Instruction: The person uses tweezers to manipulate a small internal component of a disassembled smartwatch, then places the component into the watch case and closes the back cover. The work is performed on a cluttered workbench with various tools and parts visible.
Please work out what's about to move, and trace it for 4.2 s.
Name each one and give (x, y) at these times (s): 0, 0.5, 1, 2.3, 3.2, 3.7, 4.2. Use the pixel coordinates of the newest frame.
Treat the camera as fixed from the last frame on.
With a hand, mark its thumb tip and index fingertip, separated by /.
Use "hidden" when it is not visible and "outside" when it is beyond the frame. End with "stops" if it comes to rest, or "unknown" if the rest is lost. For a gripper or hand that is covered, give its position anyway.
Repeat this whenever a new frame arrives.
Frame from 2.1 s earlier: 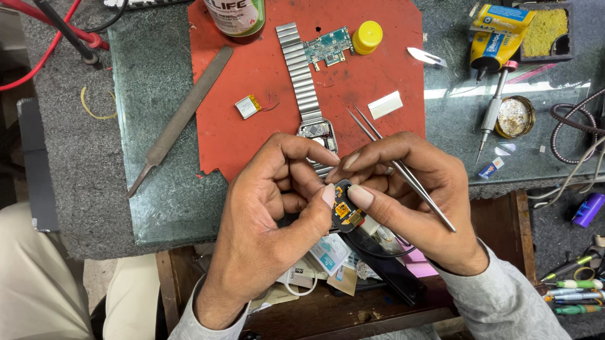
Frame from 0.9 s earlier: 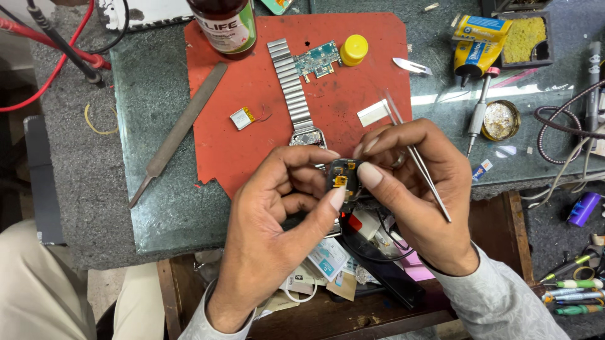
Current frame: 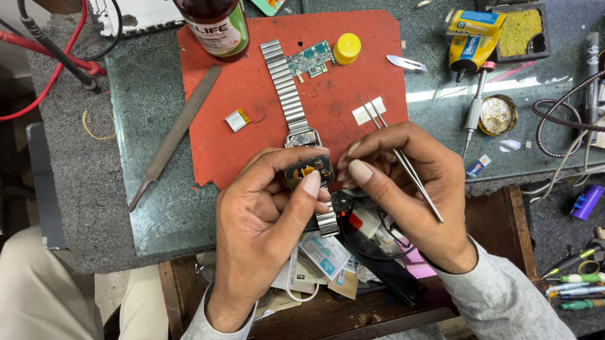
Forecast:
small dark watch display module with orange flex cable: (308, 172) (319, 180) (320, 179) (320, 179) (324, 180) (328, 183) (327, 176)
left hand: (314, 181)/(322, 155) (329, 190)/(333, 163) (328, 191)/(334, 163) (326, 190)/(336, 164) (322, 189)/(327, 154) (324, 190)/(335, 156) (331, 186)/(334, 156)
right hand: (360, 170)/(358, 153) (354, 180)/(357, 156) (354, 181)/(360, 156) (354, 182)/(358, 156) (358, 191)/(367, 161) (359, 195)/(365, 167) (354, 183)/(359, 155)

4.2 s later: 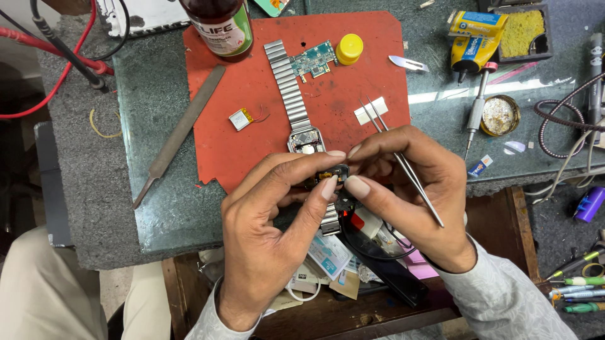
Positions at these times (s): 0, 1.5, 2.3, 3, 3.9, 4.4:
small dark watch display module with orange flex cable: (329, 176) (324, 184) (324, 185) (346, 185) (357, 171) (358, 173)
metal tweezers: (404, 164) (397, 167) (396, 166) (504, 133) (380, 105) (380, 105)
scalpel blade: (408, 64) (408, 64) (408, 64) (408, 64) (413, 66) (426, 65)
left hand: (333, 185)/(336, 155) (334, 195)/(334, 163) (330, 194)/(335, 164) (347, 194)/(335, 165) (366, 204)/(355, 171) (359, 188)/(348, 161)
right hand: (356, 183)/(361, 155) (355, 189)/(358, 164) (356, 191)/(358, 165) (447, 91)/(442, 74) (427, 80)/(434, 58) (438, 75)/(452, 64)

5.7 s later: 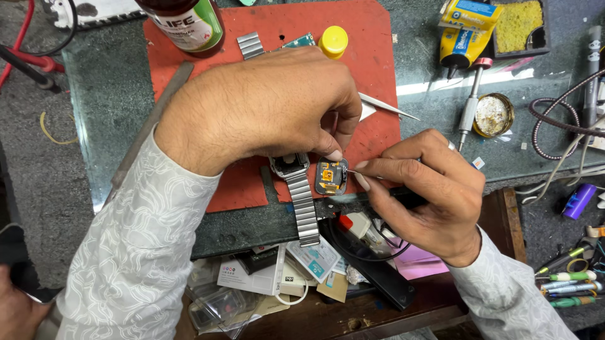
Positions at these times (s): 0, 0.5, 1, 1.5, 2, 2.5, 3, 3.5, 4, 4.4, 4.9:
left hand: (331, 152)/(337, 137) (328, 154)/(327, 141) (337, 158)/(331, 143) (335, 157)/(331, 143) (340, 162)/(335, 143) (337, 162)/(332, 145) (336, 162)/(326, 146) stops
right hand: (365, 177)/(366, 162) (360, 176)/(365, 166) (357, 171)/(362, 163) (356, 173)/(364, 164) (361, 173)/(365, 159) (362, 175)/(363, 160) (357, 180)/(362, 168) (353, 179)/(360, 167) stops

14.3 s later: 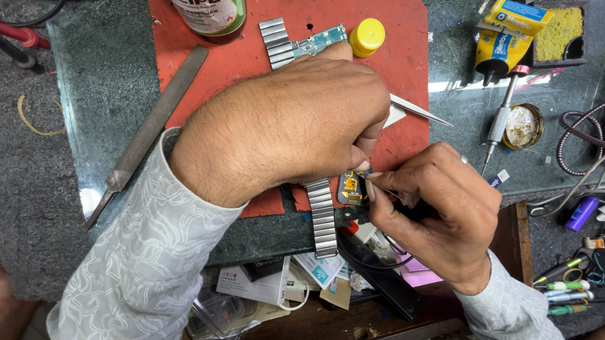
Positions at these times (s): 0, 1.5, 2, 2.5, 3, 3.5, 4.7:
small dark watch display module with orange flex cable: (353, 187) (353, 186) (356, 188) (355, 189) (379, 226) (388, 245) (395, 246)
scalpel blade: (377, 185) (379, 176) (404, 141) (396, 128) stops
left hand: (354, 160)/(352, 144) (355, 157)/(349, 144) (382, 142)/(370, 132) (443, 0)/(421, 21) (372, 226)/(384, 166) (397, 296)/(398, 207) (402, 294)/(406, 217)
right hand: (373, 188)/(384, 178) (380, 180)/(397, 176) (410, 152)/(420, 130) (354, 220)/(373, 169) (380, 267)/(414, 198) (404, 280)/(412, 218) (421, 223)/(416, 206)

